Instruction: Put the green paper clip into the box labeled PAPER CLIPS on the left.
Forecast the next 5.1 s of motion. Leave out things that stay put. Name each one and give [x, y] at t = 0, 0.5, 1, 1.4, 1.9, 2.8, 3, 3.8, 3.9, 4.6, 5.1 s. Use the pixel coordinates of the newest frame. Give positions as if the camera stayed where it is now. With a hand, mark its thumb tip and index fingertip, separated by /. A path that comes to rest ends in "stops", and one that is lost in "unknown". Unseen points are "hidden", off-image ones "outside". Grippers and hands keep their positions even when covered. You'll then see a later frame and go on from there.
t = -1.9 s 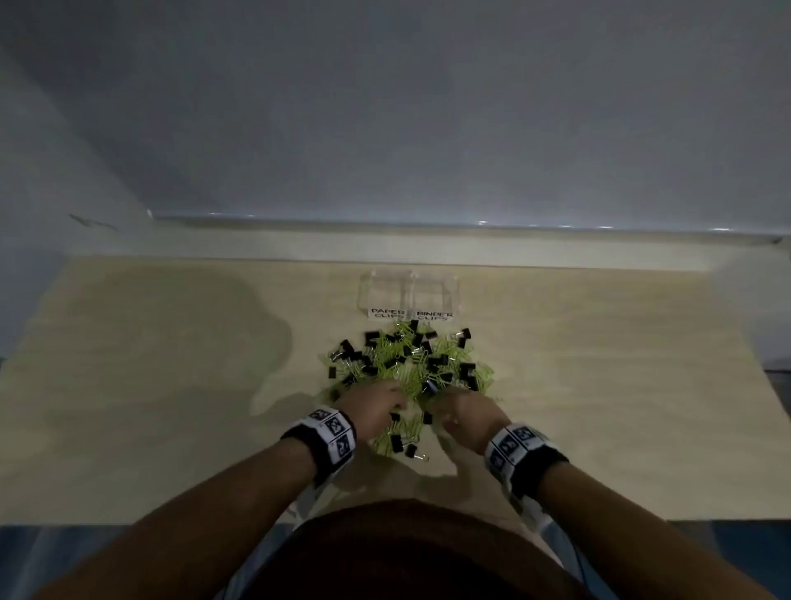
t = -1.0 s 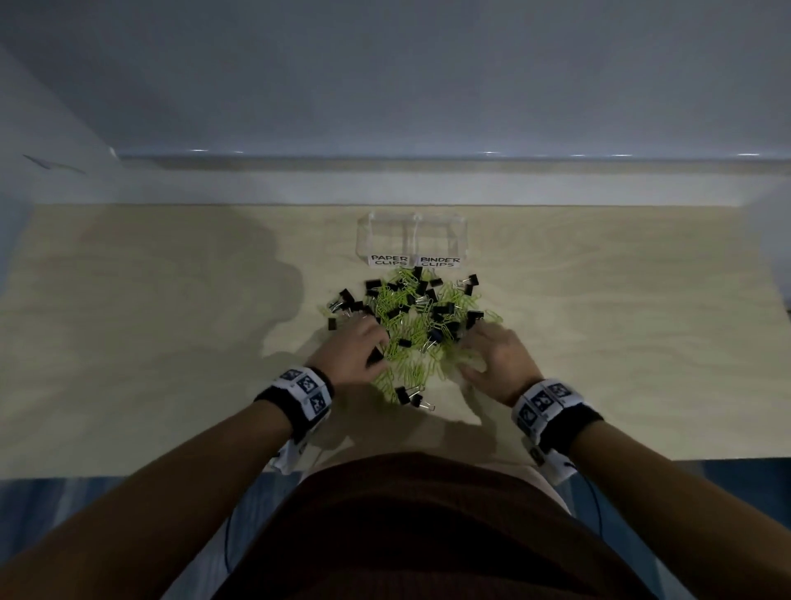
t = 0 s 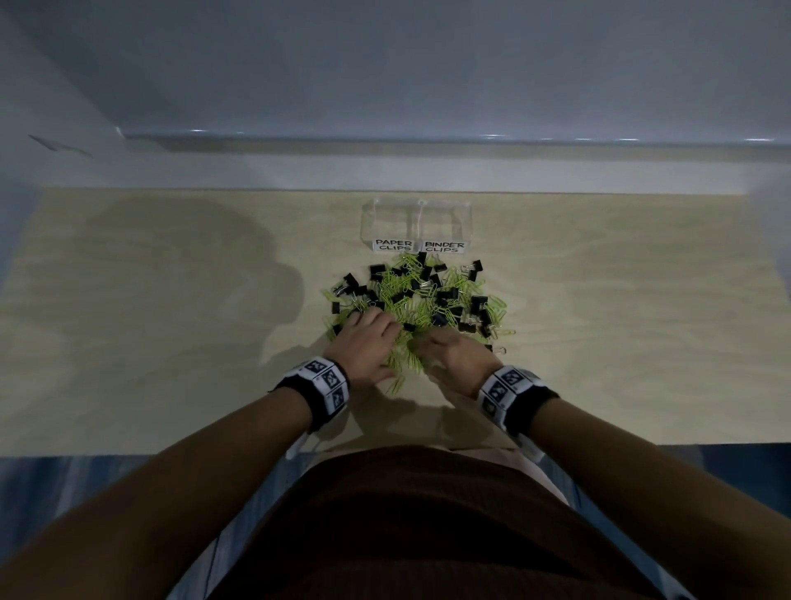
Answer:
bunch of green paper clips: hidden hidden [386, 280] [395, 216] [392, 226] [392, 226] [392, 226] [392, 226] [392, 226] hidden hidden
left hand: [400, 370]/[399, 320] [403, 337]/[396, 326] [393, 297]/[386, 289] [399, 223]/[394, 214] [422, 326]/[419, 317] [407, 333]/[402, 315] [414, 337]/[392, 310] [405, 309]/[403, 307] [398, 275]/[396, 275] [354, 337]/[359, 325] [348, 344]/[355, 329]
right hand: [432, 371]/[414, 352] [438, 351]/[437, 340] [412, 226]/[412, 224] [427, 289]/[416, 291] [444, 329]/[434, 312] [433, 330]/[424, 307] [430, 336]/[415, 309] [430, 275]/[432, 275] [421, 242]/[423, 243] [389, 344]/[375, 336] [397, 345]/[395, 344]

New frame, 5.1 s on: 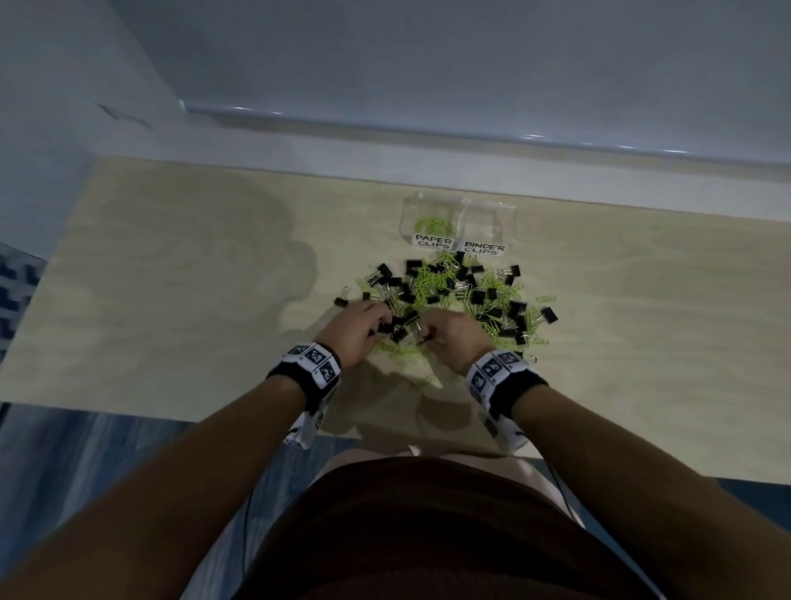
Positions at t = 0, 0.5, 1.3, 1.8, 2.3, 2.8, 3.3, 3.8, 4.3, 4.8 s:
black binder clip: hidden [341, 301] [337, 300] [323, 264] stops
left hand: [380, 335]/[388, 321] [334, 308]/[330, 296] [330, 306]/[332, 294] [365, 319]/[363, 308] [363, 319]/[355, 313] [385, 333]/[371, 343] [323, 290]/[324, 300] [377, 313]/[387, 300] [387, 317]/[402, 305] [386, 324]/[385, 312]
right hand: [428, 341]/[427, 340] [523, 324]/[536, 314] [403, 334]/[394, 325] [408, 309]/[401, 310] [483, 308]/[487, 300] [406, 325]/[423, 308] [454, 297]/[451, 304] [430, 299]/[422, 289] [411, 302]/[408, 296] [515, 290]/[505, 285]

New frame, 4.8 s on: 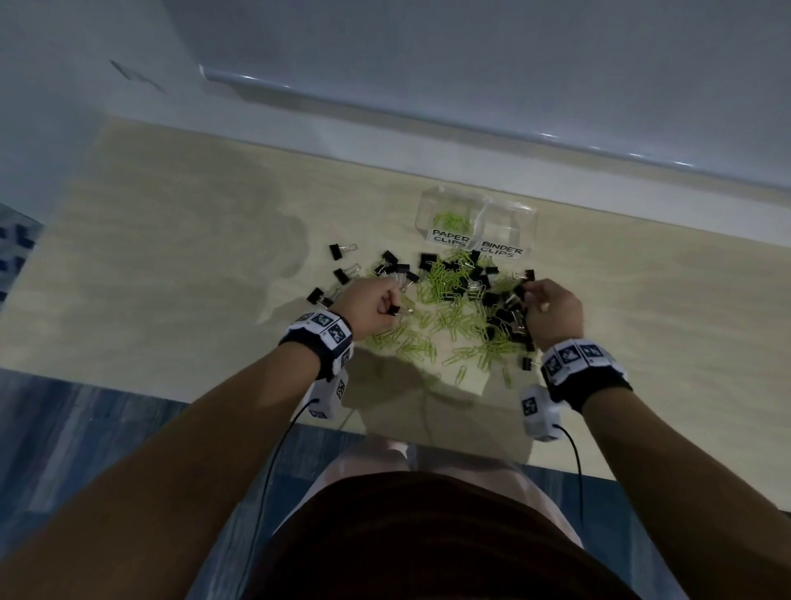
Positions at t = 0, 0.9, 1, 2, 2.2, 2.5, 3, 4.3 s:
black binder clip: [335, 251] [335, 251] [335, 251] [335, 251] [335, 251] [340, 240] [349, 222] [353, 224]
left hand: [396, 319]/[396, 306] [392, 338]/[393, 318] [398, 326]/[401, 315] [383, 241]/[388, 232] [375, 269]/[391, 255] [378, 255]/[385, 241] [362, 248]/[368, 240] [360, 310]/[368, 296]
right hand: [530, 295]/[520, 289] [421, 335]/[412, 320] [431, 326]/[418, 317] [444, 245]/[435, 242] [418, 280]/[408, 275] [412, 269]/[408, 266] [407, 270]/[390, 255] [427, 330]/[393, 308]

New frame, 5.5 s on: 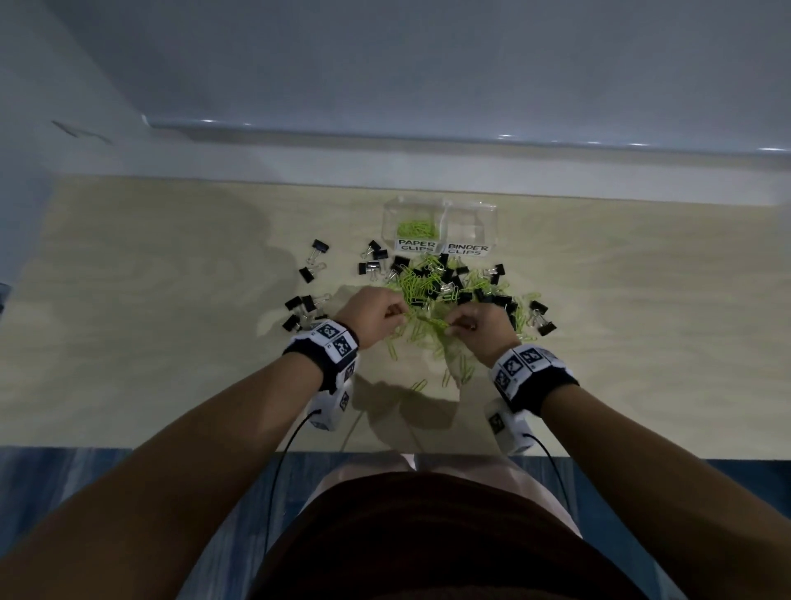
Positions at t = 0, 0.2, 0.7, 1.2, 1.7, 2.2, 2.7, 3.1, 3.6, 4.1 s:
bunch of green paper clips: [412, 312] [426, 245] [419, 227] hidden hidden hidden hidden hidden hidden hidden
left hand: [406, 316]/[406, 313] [423, 250]/[421, 247] [401, 210]/[403, 206] [398, 276]/[398, 275] [377, 274]/[405, 258] [370, 284]/[392, 266] [405, 326]/[401, 300] [389, 304]/[390, 300] [415, 196]/[418, 193] [432, 284]/[425, 276]
right hand: [450, 329]/[447, 326] [455, 288]/[455, 282] [442, 217]/[435, 209] [439, 302]/[425, 285] [464, 313]/[455, 303] [404, 308]/[405, 277] [430, 298]/[427, 291] [439, 259]/[446, 258] [457, 227]/[448, 226] [454, 292]/[449, 273]

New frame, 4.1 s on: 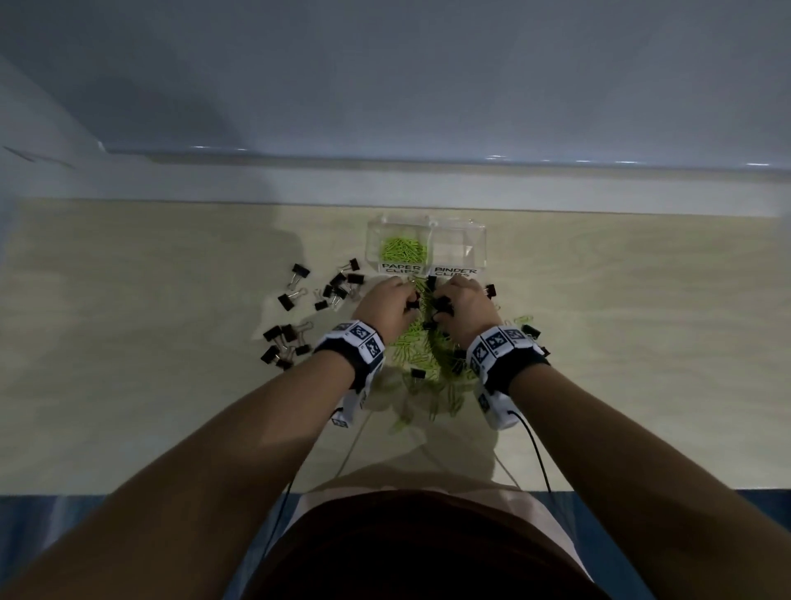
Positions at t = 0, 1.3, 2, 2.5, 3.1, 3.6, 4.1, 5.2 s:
black binder clip: hidden [413, 294] [365, 300] stops
black binder clip: hidden hidden hidden hidden [449, 321] [476, 328] [512, 316] [511, 317]
left hand: [418, 310]/[411, 300] [419, 297]/[411, 289] [356, 301]/[360, 288] [387, 324]/[408, 293] [402, 342]/[402, 323] [430, 352]/[434, 342] [385, 333]/[392, 317] [401, 367]/[396, 314]
right hand: [442, 316]/[436, 296] [442, 331]/[448, 318] [446, 310]/[432, 285] [454, 336]/[441, 323] [450, 331]/[452, 317] [466, 329]/[465, 322] [521, 313]/[522, 316] [424, 361]/[411, 329]

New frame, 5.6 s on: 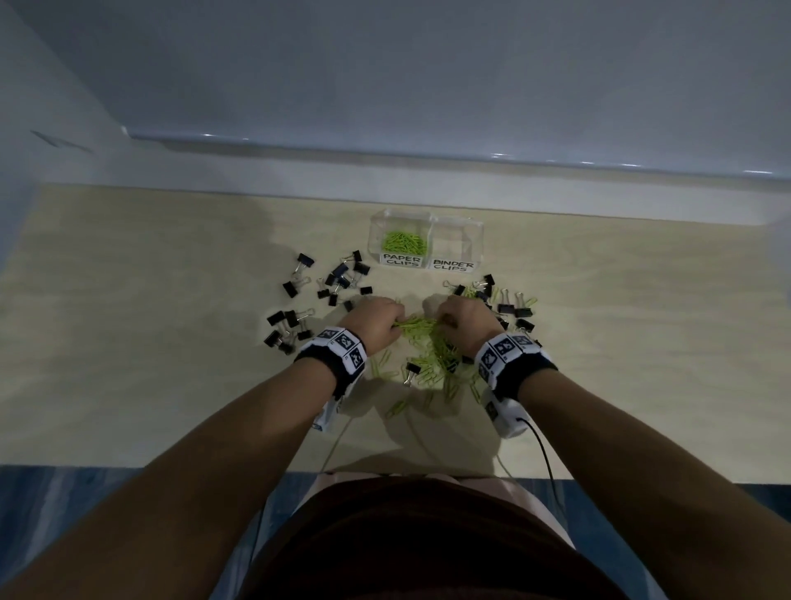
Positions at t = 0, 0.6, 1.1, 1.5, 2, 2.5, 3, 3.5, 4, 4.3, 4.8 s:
black binder clip: [413, 369] [413, 369] [413, 369] [413, 369] [413, 369] [413, 369] [417, 367] [374, 339] [348, 334] [332, 331] [332, 331]
bunch of green paper clips: [409, 325] [405, 218] [405, 244] hidden hidden hidden hidden hidden hidden hidden hidden
bunch of green paper clips: hidden hidden hidden [424, 328] [435, 278] [427, 236] hidden hidden hidden hidden hidden
bunch of green paper clips: hidden hidden [399, 323] [407, 327] [396, 307] [406, 230] hidden hidden hidden hidden hidden
left hand: [399, 326]/[401, 319] [397, 219]/[397, 220] [388, 341]/[395, 302] [402, 336]/[405, 319] [396, 313]/[393, 306] [402, 233]/[403, 227] [424, 371]/[417, 366] [382, 347]/[383, 336] [356, 340]/[358, 326] [434, 381]/[439, 356] [471, 377]/[470, 360]
right hand: [442, 326]/[441, 321] [417, 225]/[414, 221] [431, 322]/[410, 298] [436, 331]/[422, 318] [433, 286]/[432, 280] [441, 246]/[430, 237] [466, 359]/[453, 362] [451, 377]/[447, 362] [447, 379]/[450, 365] [454, 379]/[453, 369] [502, 367]/[495, 358]

